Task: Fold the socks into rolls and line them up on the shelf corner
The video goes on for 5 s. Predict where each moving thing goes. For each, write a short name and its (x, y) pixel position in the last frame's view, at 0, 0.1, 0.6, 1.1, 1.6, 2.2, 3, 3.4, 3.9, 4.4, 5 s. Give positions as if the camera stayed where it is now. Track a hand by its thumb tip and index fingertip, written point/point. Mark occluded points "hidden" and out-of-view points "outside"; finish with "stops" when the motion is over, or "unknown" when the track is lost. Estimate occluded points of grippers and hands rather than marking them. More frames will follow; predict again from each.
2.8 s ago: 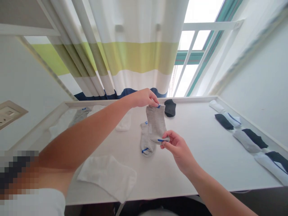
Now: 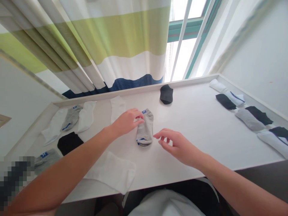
left hand: (144, 121)/(143, 121) (144, 134)/(143, 132) (142, 144)/(142, 144) (139, 147)/(141, 147) (139, 146)/(145, 146) (137, 137)/(141, 139) (145, 147)/(145, 148) (145, 145)/(145, 146) stops
right hand: (159, 141)/(152, 140) (161, 129)/(152, 128) (155, 124)/(149, 122) (151, 129)/(149, 121) (149, 132)/(149, 121) (149, 139)/(148, 122) (151, 150)/(151, 146) (151, 144)/(154, 148) stops

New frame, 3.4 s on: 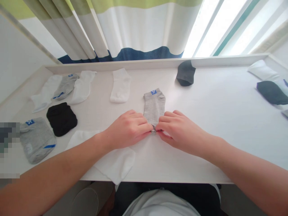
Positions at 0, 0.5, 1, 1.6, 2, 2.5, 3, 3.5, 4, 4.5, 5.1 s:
right hand: (158, 130)/(161, 136) (157, 131)/(160, 137) (156, 130)/(158, 135) (158, 131)/(160, 135) (154, 131)/(157, 134) (156, 129)/(158, 133) (157, 128)/(158, 132) (156, 130)/(156, 129) (157, 128)/(156, 130) (158, 128)/(157, 130) (157, 129)/(157, 128)

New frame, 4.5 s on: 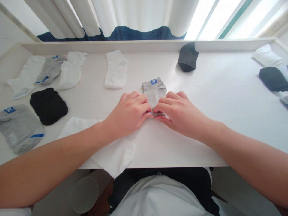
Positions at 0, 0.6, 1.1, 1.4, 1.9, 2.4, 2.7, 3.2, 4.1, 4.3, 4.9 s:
gray ankle sock with blue marks: (154, 94) (154, 95) (154, 96) (153, 97) (153, 98) (153, 99) (153, 100) (153, 101) (153, 103) (152, 103) (152, 107)

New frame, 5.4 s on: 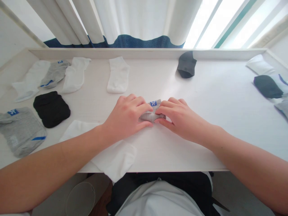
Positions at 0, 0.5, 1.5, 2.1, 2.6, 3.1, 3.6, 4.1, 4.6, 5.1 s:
gray ankle sock with blue marks: (153, 113) (154, 115) (153, 116) (154, 115) (150, 115) (149, 117) (152, 110) (155, 107) (154, 101) (214, 66)
left hand: (151, 119)/(149, 114) (149, 118)/(149, 118) (150, 119)/(149, 117) (149, 118)/(150, 116) (152, 118)/(148, 115) (156, 124)/(147, 116) (156, 116)/(149, 107) (151, 106)/(144, 101) (147, 93)/(148, 93) (199, 49)/(185, 60)
right hand: (156, 119)/(157, 120) (159, 121)/(159, 118) (159, 119)/(159, 118) (158, 119)/(159, 117) (157, 118)/(156, 119) (157, 120)/(153, 119) (157, 113)/(158, 111) (165, 105)/(167, 104) (161, 104)/(164, 102) (213, 78)/(210, 83)

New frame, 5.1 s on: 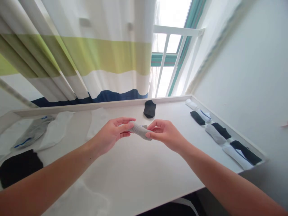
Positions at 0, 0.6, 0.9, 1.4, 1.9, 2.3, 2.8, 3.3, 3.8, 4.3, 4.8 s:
gray ankle sock with blue marks: (142, 131) (183, 104) (186, 104) (187, 107) stops
black ankle sock: (150, 109) (150, 109) (150, 109) (150, 109) (150, 109) (150, 109) (150, 109) (149, 111) (149, 111) (139, 125) (134, 149)
left hand: (135, 122)/(136, 121) (184, 99)/(180, 98) (188, 100)/(184, 98) (189, 103)/(185, 101) (187, 103)/(184, 101) (186, 102)/(183, 101) (168, 101)/(168, 101) (150, 103)/(150, 103) (150, 103)/(151, 104) (135, 116)/(136, 114) (129, 133)/(131, 129)
right hand: (144, 136)/(149, 133) (187, 105)/(191, 104) (189, 105)/(191, 103) (191, 108)/(190, 106) (189, 105)/(190, 106) (188, 106)/(189, 106) (189, 103)/(189, 104) (160, 115)/(158, 112) (152, 118)/(152, 118) (148, 133)/(147, 137) (135, 176)/(139, 175)

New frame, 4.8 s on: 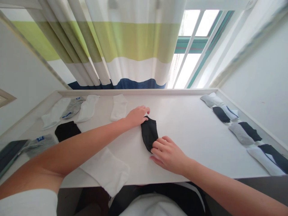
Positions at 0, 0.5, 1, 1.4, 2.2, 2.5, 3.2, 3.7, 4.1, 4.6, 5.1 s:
black ankle sock: (68, 131) (68, 131) (68, 131) (68, 131) (67, 135) (73, 123) (138, 136) (150, 135) stops
left hand: (146, 119)/(148, 116) (147, 131)/(155, 124) (143, 127)/(150, 118) (79, 106)/(79, 111) (67, 128)/(64, 127) (70, 114)/(69, 111) (142, 119)/(141, 119) (150, 122)/(149, 121) stops
right hand: (151, 155)/(155, 155) (145, 188)/(142, 156) (146, 184)/(142, 154) (117, 155)/(116, 145) (80, 140)/(78, 143) (87, 135)/(84, 134) (141, 159)/(137, 144) (158, 152)/(151, 142) (158, 154)/(151, 144) (161, 158)/(153, 149) (159, 166)/(151, 150)

